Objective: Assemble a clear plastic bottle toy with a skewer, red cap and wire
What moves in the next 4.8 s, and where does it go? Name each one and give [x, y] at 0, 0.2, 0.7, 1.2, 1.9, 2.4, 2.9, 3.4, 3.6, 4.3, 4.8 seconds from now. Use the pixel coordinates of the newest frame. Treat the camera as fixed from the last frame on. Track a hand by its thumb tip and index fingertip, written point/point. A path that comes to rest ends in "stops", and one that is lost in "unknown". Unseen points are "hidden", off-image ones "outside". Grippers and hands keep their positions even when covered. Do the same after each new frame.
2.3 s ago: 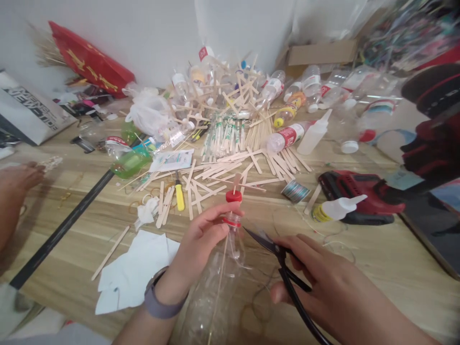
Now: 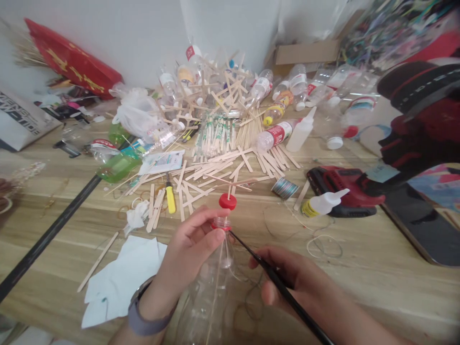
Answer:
clear plastic bottle toy with skewer and red cap: [211, 289] [207, 291] [200, 299] [202, 303] [203, 304] [205, 302] [202, 299] [208, 309] [222, 307] [247, 313] [253, 319]
black scissors: [277, 280] [273, 277] [270, 280] [276, 284] [275, 290] [281, 291] [278, 281] [327, 267] [331, 280] [321, 265] [315, 256]
left hand: [227, 227]/[229, 213] [226, 230]/[224, 219] [223, 232]/[217, 230] [221, 234]/[215, 233] [221, 233]/[215, 229] [225, 235]/[216, 234] [219, 224]/[212, 220] [226, 223]/[224, 219] [234, 218]/[233, 213] [255, 227]/[256, 225] [261, 232]/[263, 231]
right hand: [246, 285]/[247, 275] [248, 288]/[250, 273] [252, 294]/[245, 278] [257, 295]/[252, 277] [249, 303]/[247, 291] [258, 300]/[247, 290] [263, 274]/[243, 247] [286, 246]/[265, 224] [288, 243]/[267, 214] unknown

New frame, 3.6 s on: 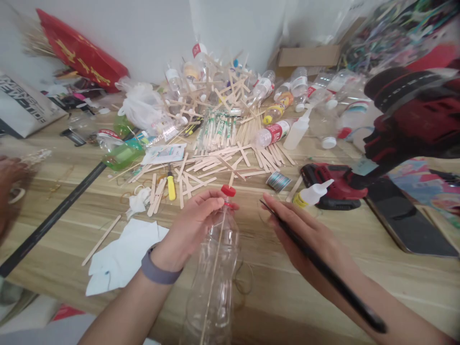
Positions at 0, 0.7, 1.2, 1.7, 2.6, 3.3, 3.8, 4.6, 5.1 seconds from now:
clear plastic bottle toy with skewer and red cap: [214, 273] [236, 278] [241, 283] [244, 285] [246, 284] [245, 286] [248, 287] [243, 288] [244, 290]
black scissors: [309, 251] [303, 241] [299, 235] [287, 244] [286, 248] [292, 239] [280, 252] [282, 241] [291, 240]
left hand: [229, 201]/[228, 197] [248, 209]/[249, 208] [253, 213]/[255, 214] [257, 219]/[255, 220] [258, 220]/[254, 223] [254, 222]/[247, 225] [260, 224]/[252, 226] [253, 223]/[250, 229] [255, 222]/[252, 229]

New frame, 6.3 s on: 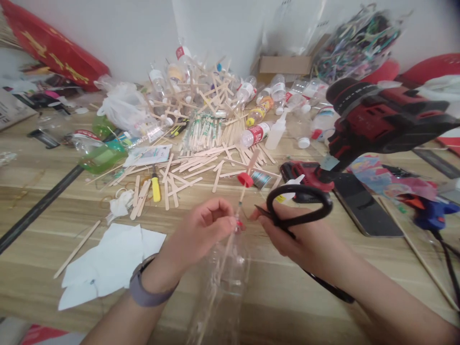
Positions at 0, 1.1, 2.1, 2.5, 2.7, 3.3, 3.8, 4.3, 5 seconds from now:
black scissors: [287, 218] [275, 232] [268, 242] [271, 229] [282, 226] [267, 226] [267, 230] stops
right hand: [262, 213]/[254, 216] [249, 234]/[242, 229] [259, 237]/[235, 219] [255, 229]/[261, 236] [268, 227]/[273, 239] [255, 227]/[244, 225] [253, 228]/[247, 215] [251, 232]/[239, 232] [253, 229]/[243, 229]

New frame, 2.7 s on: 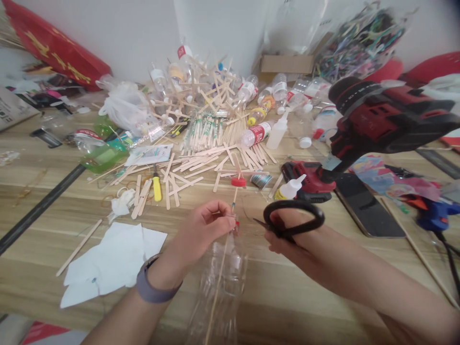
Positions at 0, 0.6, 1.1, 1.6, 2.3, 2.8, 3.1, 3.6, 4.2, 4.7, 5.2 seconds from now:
black scissors: [284, 226] [269, 226] [269, 230] [271, 231] [271, 231] [266, 237] [264, 255] [266, 257] [265, 236] [262, 254] [263, 258]
left hand: [237, 219]/[229, 223] [236, 219]/[228, 224] [236, 219]/[228, 224] [239, 220]/[229, 224] [239, 219]/[231, 225] [244, 221]/[233, 226] [243, 222]/[235, 224] [244, 221]/[236, 221] [239, 213]/[235, 214] stops
right hand: [269, 227]/[274, 239] [257, 227]/[245, 225] [254, 228]/[249, 215] [253, 232]/[241, 232] [254, 228]/[245, 229] [255, 232]/[234, 227] [257, 237]/[234, 221] [256, 235]/[237, 221] [251, 230]/[232, 212] [251, 233]/[236, 211] [254, 236]/[238, 209]

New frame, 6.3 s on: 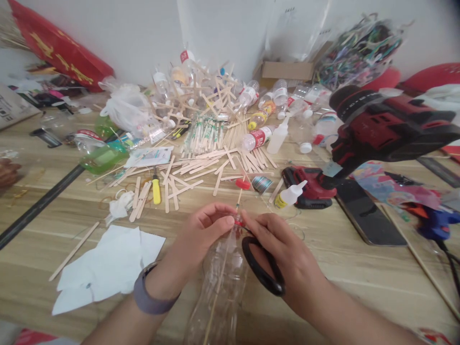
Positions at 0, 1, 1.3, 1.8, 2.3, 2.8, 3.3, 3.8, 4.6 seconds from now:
clear plastic bottle toy with skewer and red cap: [222, 286] [227, 286] [224, 286] [227, 285] [228, 286] [207, 285] [198, 304] [198, 313] [190, 333]
black scissors: [263, 259] [263, 259] [265, 256] [265, 263] [267, 261] [273, 223] [267, 226] [266, 235] [270, 256]
left hand: [237, 217]/[235, 214] [241, 221]/[235, 221] [236, 219]/[233, 222] [241, 221]/[234, 224] [243, 224]/[236, 225] [234, 214]/[230, 218] [245, 230]/[240, 233] [247, 239]/[249, 237] [265, 269]/[264, 268]
right hand: [252, 238]/[235, 211] [254, 238]/[234, 216] [253, 237]/[234, 213] [256, 237]/[237, 213] [253, 236]/[235, 213] [250, 223]/[251, 229] [254, 232]/[255, 223] [253, 244]/[250, 223] [258, 272]/[259, 258]

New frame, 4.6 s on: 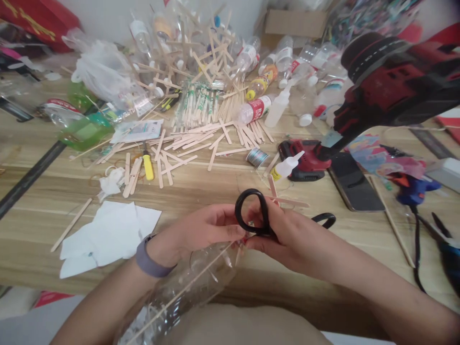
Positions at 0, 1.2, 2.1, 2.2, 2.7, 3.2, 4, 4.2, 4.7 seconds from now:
clear plastic bottle toy with skewer and red cap: [187, 286] [188, 270] [190, 267] [189, 268] [189, 269] [190, 267] [192, 265] [194, 264] [207, 255]
black scissors: [262, 222] [270, 233] [248, 217] [251, 211] [272, 216] [265, 220] [250, 227] [243, 231] [240, 230]
left hand: [258, 232]/[256, 232] [240, 207]/[237, 212] [234, 200]/[230, 205] [237, 200]/[234, 207] [233, 214]/[244, 228] [235, 209]/[241, 228] [233, 215]/[235, 233] [232, 211]/[235, 225] [233, 199]/[236, 207]
right hand: [250, 236]/[252, 225] [254, 228]/[242, 228] [247, 217]/[236, 219] [241, 214]/[237, 211] [252, 214]/[246, 214] [247, 221]/[247, 233] [248, 220]/[236, 220] [246, 220]/[233, 213] [243, 213]/[232, 194]

